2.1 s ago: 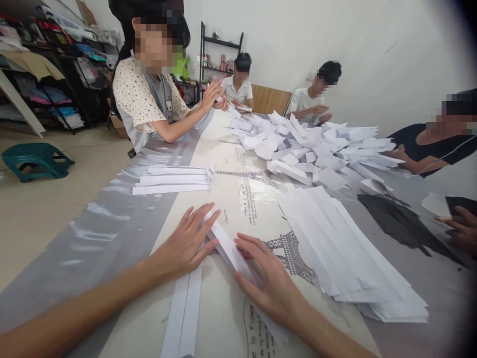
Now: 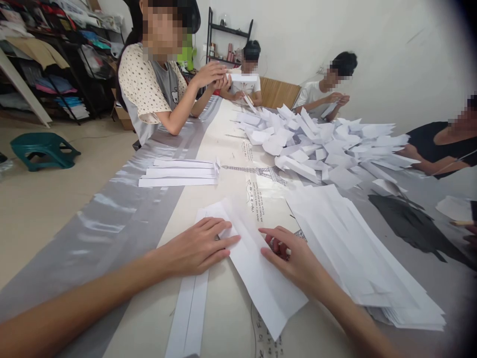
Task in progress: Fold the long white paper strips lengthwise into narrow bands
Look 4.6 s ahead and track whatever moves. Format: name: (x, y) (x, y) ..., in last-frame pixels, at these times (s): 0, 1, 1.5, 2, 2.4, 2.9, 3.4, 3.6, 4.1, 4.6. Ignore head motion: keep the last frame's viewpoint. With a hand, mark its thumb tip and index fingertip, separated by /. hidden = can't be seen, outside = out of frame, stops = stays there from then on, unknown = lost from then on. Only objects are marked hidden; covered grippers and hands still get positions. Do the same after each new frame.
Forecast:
long white paper strip: (253, 261) (247, 248) (248, 250) (246, 249) (245, 248) (242, 245) (241, 243) (241, 242) (247, 267) (239, 266)
left hand: (228, 252)/(241, 241) (225, 237)/(235, 219) (227, 253)/(237, 245) (224, 241)/(226, 234) (219, 233)/(229, 224) (215, 236)/(225, 234) (220, 240)/(225, 235) (220, 243)/(225, 237) (224, 250)/(231, 244) (224, 243)/(225, 228)
right hand: (265, 246)/(257, 235) (262, 271)/(250, 250) (264, 257)/(255, 247) (267, 258)/(249, 249) (252, 299)/(240, 252) (260, 287)/(237, 254) (276, 284)/(240, 254) (274, 285)/(238, 254) (257, 272)/(240, 269) (244, 273)/(226, 256)

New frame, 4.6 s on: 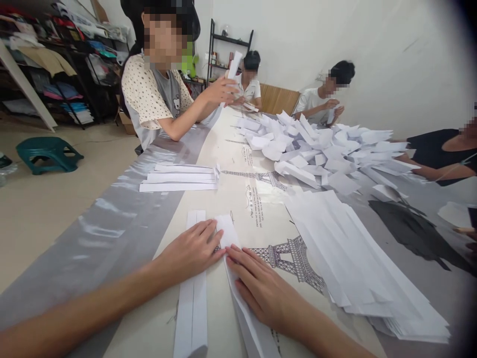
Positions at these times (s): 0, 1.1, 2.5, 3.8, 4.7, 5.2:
long white paper strip: (238, 272) (236, 275) (238, 277) (222, 264) stops
left hand: (223, 249)/(224, 233) (221, 246)/(219, 237) (219, 250)/(225, 232) (218, 242)/(217, 217) (219, 241)/(219, 221) (228, 270)/(222, 227)
right hand: (243, 280)/(225, 262) (241, 279)/(222, 255) (242, 279)/(219, 258) (245, 310)/(214, 308) (242, 318)/(217, 313) (241, 318)/(221, 312)

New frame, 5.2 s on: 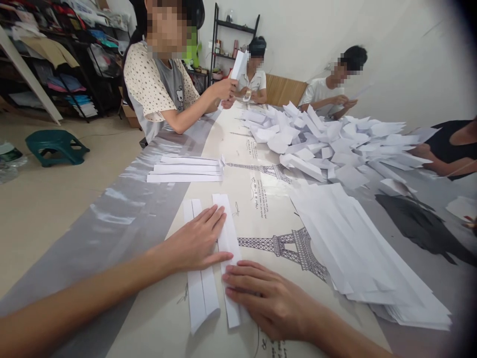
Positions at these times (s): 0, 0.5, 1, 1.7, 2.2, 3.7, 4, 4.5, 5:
long white paper strip: (229, 251) (229, 251) (229, 250) (230, 252) (228, 251) (230, 252) (230, 252) (233, 252) (243, 241)
left hand: (233, 258)/(228, 217) (232, 257)/(229, 214) (234, 256)/(229, 213) (234, 257)/(229, 214) (236, 259)/(229, 214) (231, 229)/(226, 211) (231, 229)/(224, 206) (231, 236)/(225, 211) (221, 231)/(213, 236)
right hand: (246, 300)/(227, 295) (245, 302)/(226, 296) (244, 302)/(225, 295) (254, 335)/(238, 324) (253, 338)/(238, 326) (249, 307)/(232, 302) (254, 328)/(242, 332) (253, 300)/(252, 322) (258, 261)/(254, 246)

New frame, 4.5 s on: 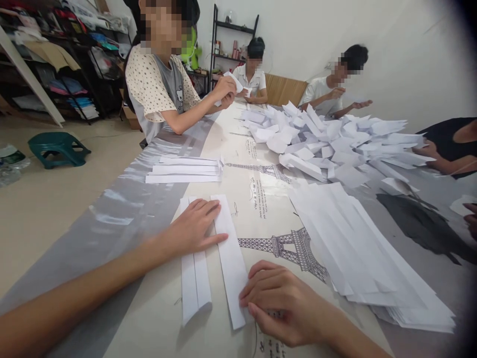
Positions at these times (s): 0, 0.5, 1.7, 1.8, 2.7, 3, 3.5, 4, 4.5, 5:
long white paper strip: (230, 253) (241, 241) (244, 240) (244, 241) (242, 242) (241, 243) (244, 244) (247, 244) (247, 240) (247, 238)
left hand: (229, 236)/(223, 211) (219, 232)/(211, 237) (219, 228)/(223, 241) (219, 231)/(221, 243) (224, 231)/(210, 240) (220, 228)/(210, 237) (219, 246)/(237, 242) (233, 268)/(245, 243) (231, 268)/(243, 234) (225, 253)/(224, 222)
right hand: (250, 301)/(249, 324) (257, 262)/(252, 246) (278, 249)/(274, 257) (277, 248)/(272, 257) (268, 247)/(274, 258) (269, 247)/(274, 254) (270, 245)/(274, 254) (274, 252)/(259, 247) (244, 280)/(241, 241) (242, 279)/(242, 239)

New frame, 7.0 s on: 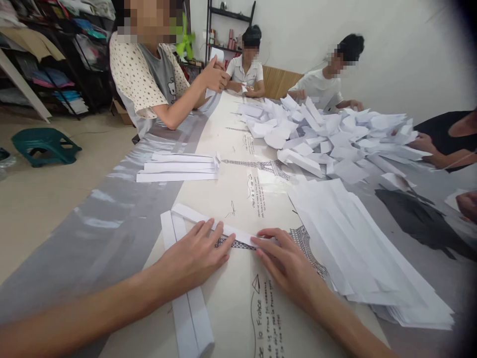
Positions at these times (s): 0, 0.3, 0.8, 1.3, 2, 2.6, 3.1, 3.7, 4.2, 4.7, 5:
long white paper strip: (225, 229) (225, 229) (223, 229) (224, 228) (223, 228) (222, 228) (222, 226) (222, 228) (221, 225) (218, 230) (215, 229)
left hand: (225, 253)/(234, 235) (229, 262)/(235, 238) (234, 270)/(241, 238) (236, 272)/(242, 237) (237, 273)/(247, 240) (238, 273)/(246, 241) (236, 274)/(248, 239) (225, 276)/(221, 230) (204, 234)/(203, 218) (206, 224)/(209, 225) (201, 217)/(200, 221)
right hand: (263, 251)/(251, 242) (266, 243)/(262, 245) (268, 242)/(270, 250) (267, 241)/(270, 247) (260, 259)/(248, 244) (287, 273)/(266, 255) (259, 266)/(246, 242) (252, 263)/(243, 243) (246, 249)/(244, 247) (241, 243)/(234, 239) (241, 242)/(230, 237)

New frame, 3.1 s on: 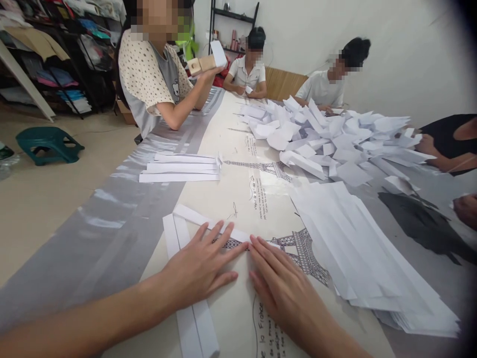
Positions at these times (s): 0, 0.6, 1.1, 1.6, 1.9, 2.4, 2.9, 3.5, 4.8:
left hand: (238, 276)/(250, 241) (227, 278)/(222, 231) (206, 235)/(205, 219) (209, 225)/(211, 226) (203, 218)/(202, 222) (193, 213)/(197, 219) (199, 246)/(214, 231) (198, 250)/(210, 232) (195, 255)/(222, 235)
right hand: (262, 268)/(248, 244) (254, 266)/(244, 244) (248, 251)/(245, 249) (244, 245)/(236, 241) (243, 244)/(231, 239) (246, 244)/(233, 239) (251, 252)/(240, 248) stops

